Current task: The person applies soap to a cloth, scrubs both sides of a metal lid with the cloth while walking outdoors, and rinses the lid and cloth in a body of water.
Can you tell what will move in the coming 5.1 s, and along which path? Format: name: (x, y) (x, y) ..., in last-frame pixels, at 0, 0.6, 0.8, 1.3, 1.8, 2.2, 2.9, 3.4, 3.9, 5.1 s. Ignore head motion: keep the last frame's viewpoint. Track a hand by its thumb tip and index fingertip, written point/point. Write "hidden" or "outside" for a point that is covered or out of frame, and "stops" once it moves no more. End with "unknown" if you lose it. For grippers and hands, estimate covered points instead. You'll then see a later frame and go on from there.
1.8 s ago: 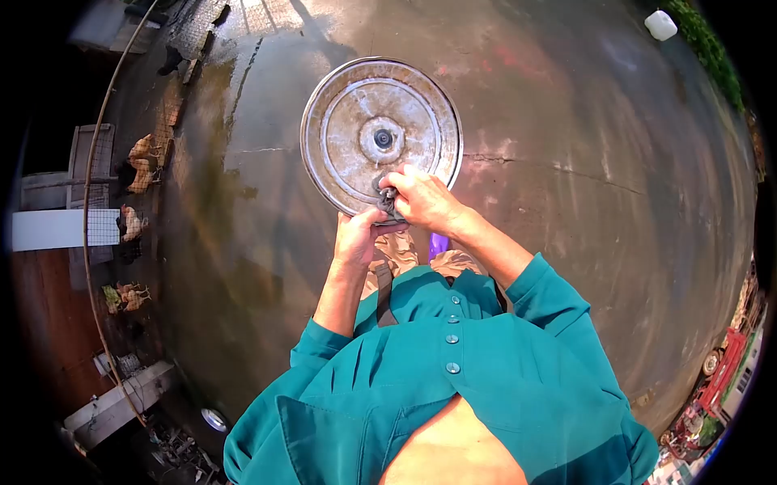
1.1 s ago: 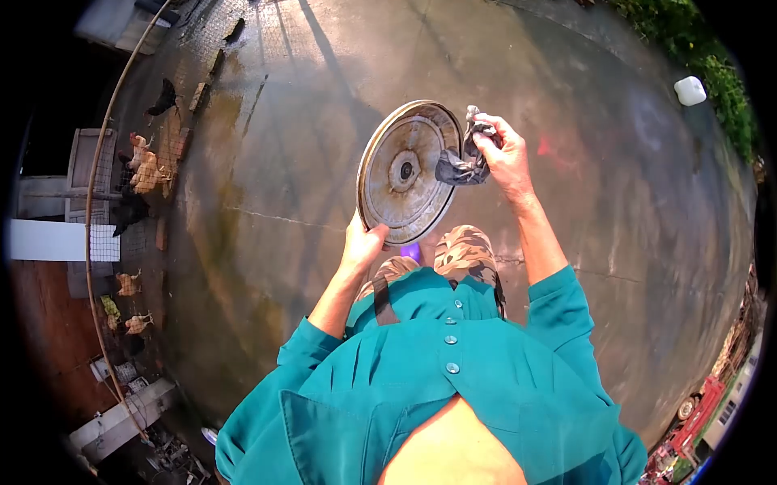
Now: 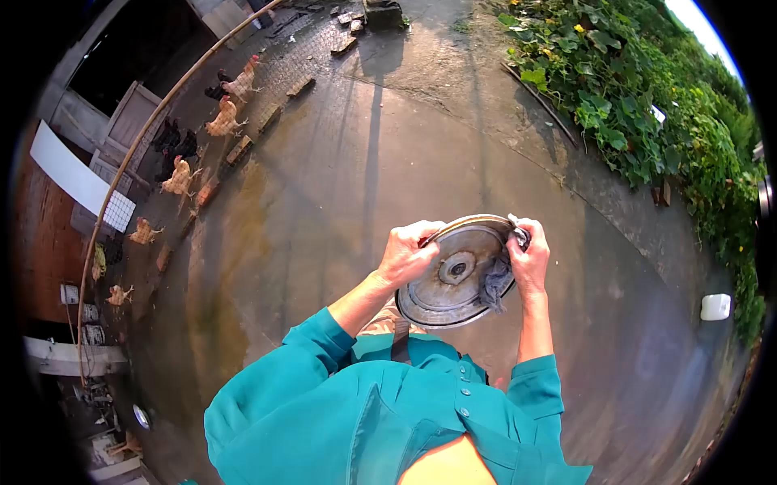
round metal pot lid with black knob: (458, 269) (466, 73) (475, 31) outside outside outside outside outside outside outside
gray cleaning cloth: (500, 273) (494, 108) (497, 58) (477, 6) outside outside outside outside outside outside
left hand: (437, 243)/(448, 225) (442, 55)/(444, 42) (449, 21)/(453, 9) outside outside outside outside outside outside outside
right hand: (513, 234)/(520, 224) (506, 93)/(508, 91) (506, 44)/(509, 43) outside outside outside outside outside outside outside

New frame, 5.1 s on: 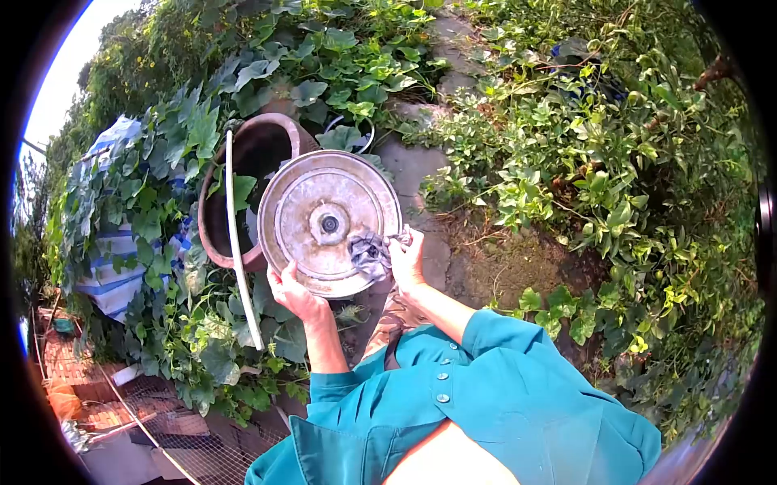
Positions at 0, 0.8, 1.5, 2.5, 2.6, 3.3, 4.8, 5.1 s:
round metal pot lid with black knob: (329, 224) (367, 35) outside outside outside outside outside outside
gray cleaning cloth: (373, 253) (387, 20) outside outside outside outside outside outside
left hand: (293, 268)/(280, 255) (333, 39)/(337, 35) outside outside outside outside outside outside
right hand: (393, 242)/(407, 232) (388, 16)/(384, 7) outside outside outside outside outside outside

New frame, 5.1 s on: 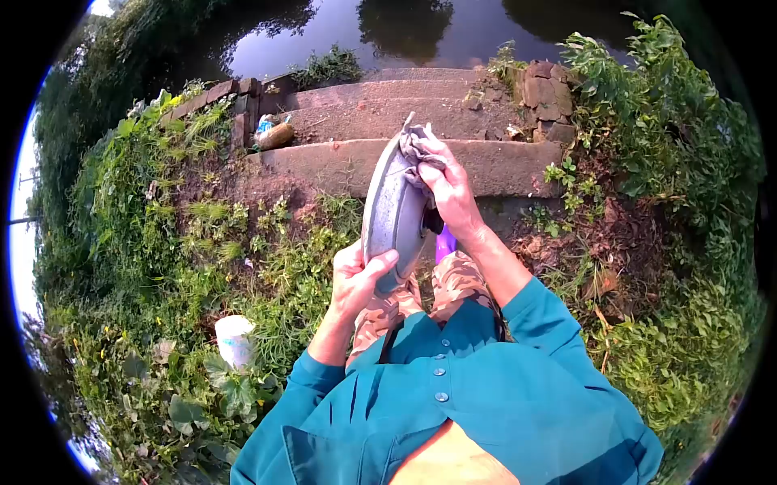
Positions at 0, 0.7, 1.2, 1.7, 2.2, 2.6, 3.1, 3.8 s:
round metal pot lid with black knob: (395, 212) outside outside outside outside outside outside outside
gray cleaning cloth: (419, 150) outside outside outside outside outside outside outside
left hand: (390, 252)/(394, 234) outside outside outside outside outside outside outside
right hand: (423, 169)/(412, 147) outside outside outside outside outside outside outside

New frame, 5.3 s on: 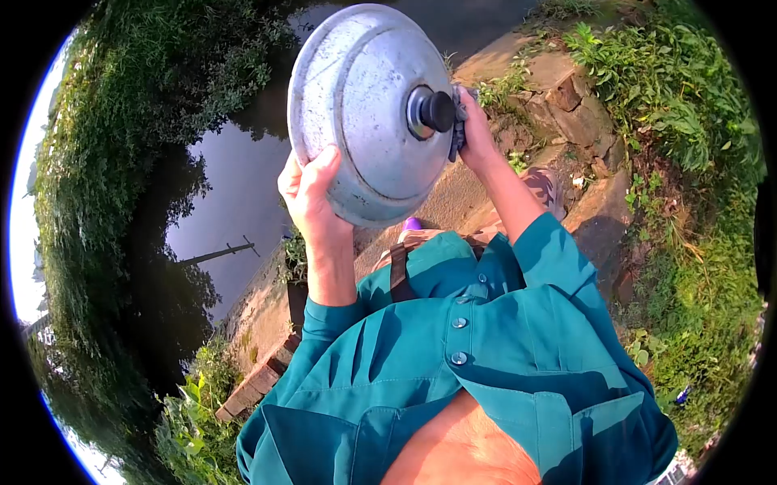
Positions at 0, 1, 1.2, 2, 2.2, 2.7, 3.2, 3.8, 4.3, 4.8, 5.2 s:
round metal pot lid with black knob: (370, 115) (332, 141) (340, 149) (367, 168) (344, 173) (276, 191) (294, 182) (295, 168) (273, 191) (289, 159) (291, 143)
gray cleaning cloth: (459, 121) (386, 159) (427, 122) (308, 191) (321, 98) (505, 106) (541, 147) (528, 147) (474, 147) (474, 121) (466, 114)
left hand: (328, 150)/(328, 123) (275, 161)/(290, 138) (269, 175)/(281, 153) (314, 194)/(317, 171) (316, 195)/(318, 174) (241, 216)/(245, 204) (255, 187)/(262, 185) (269, 165)/(273, 168) (254, 192)/(258, 194) (269, 157)/(272, 162) (273, 137)/(276, 142)
right hand: (455, 86)/(443, 85) (392, 164)/(386, 140) (425, 127)/(429, 106) (311, 192)/(302, 175) (315, 105)/(318, 83) (520, 86)/(501, 83) (549, 133)/(539, 133) (536, 133)/(531, 134) (485, 135)/(473, 136) (485, 112)/(476, 114) (473, 107)/(467, 106)

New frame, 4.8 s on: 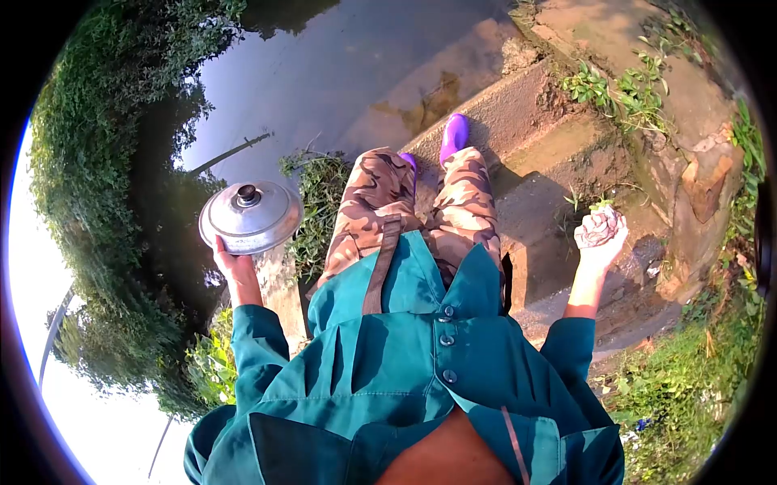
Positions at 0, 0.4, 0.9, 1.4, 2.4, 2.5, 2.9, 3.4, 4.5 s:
round metal pot lid with black knob: (250, 216) (251, 169) (262, 154) (264, 180) (320, 78) (329, 74) (340, 67) (341, 75) (333, 89)
gray cleaning cloth: (597, 227) (584, 170) (494, 108) (419, 67) (390, 48) (404, 42) (361, 51) (365, 49) (318, 80)
left hand: (216, 236)/(225, 226) (215, 180)/(226, 175) (236, 164)/(243, 162) (243, 190)/(250, 188) (302, 93)/(307, 90) (313, 90)/(318, 87) (331, 84)/(332, 81) (339, 85)/(339, 81) (326, 90)/(327, 88)
right hand: (623, 216)/(609, 219) (602, 164)/(591, 149) (509, 98)/(500, 90) (421, 57)/(416, 52) (388, 41)/(389, 40) (401, 36)/(403, 35) (358, 49)/(359, 47) (367, 49)/(364, 50) (322, 78)/(324, 75)

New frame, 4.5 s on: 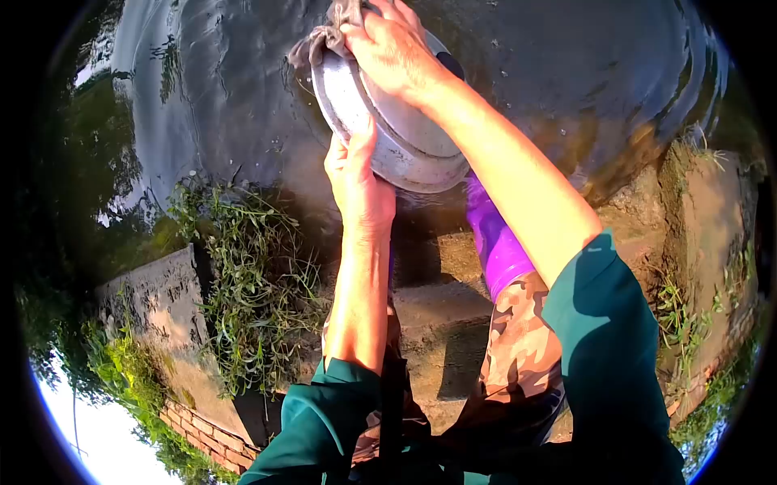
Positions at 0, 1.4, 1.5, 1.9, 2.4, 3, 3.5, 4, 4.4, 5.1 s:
round metal pot lid with black knob: (391, 121) (376, 62) (387, 67) (297, 31) (388, 34) outside (482, 40) (531, 39) (457, 67) (469, 129)
gray cleaning cloth: (328, 36) (497, 15) (503, 11) (573, 56) (456, 44) (569, 73) (556, 84) (533, 114) (514, 138) (376, 74)
left hand: (364, 119)/(363, 98) (284, 110)/(313, 78) (268, 106)/(296, 74) (256, 67)/(262, 57) (415, 56)/(404, 47) (335, 28)/(352, 3) (341, 89)/(373, 67) (283, 86)/(269, 63) (409, 73)/(408, 65) (432, 183)/(429, 152)
right hand: (352, 38)/(355, 26) (496, 43)/(493, 33) (501, 30)/(495, 33) (577, 70)/(574, 71) (464, 44)/(462, 45) (542, 65)/(540, 68) (546, 53)/(544, 49) (550, 66)/(557, 57) (508, 108)/(499, 107) (418, 116)/(416, 88)

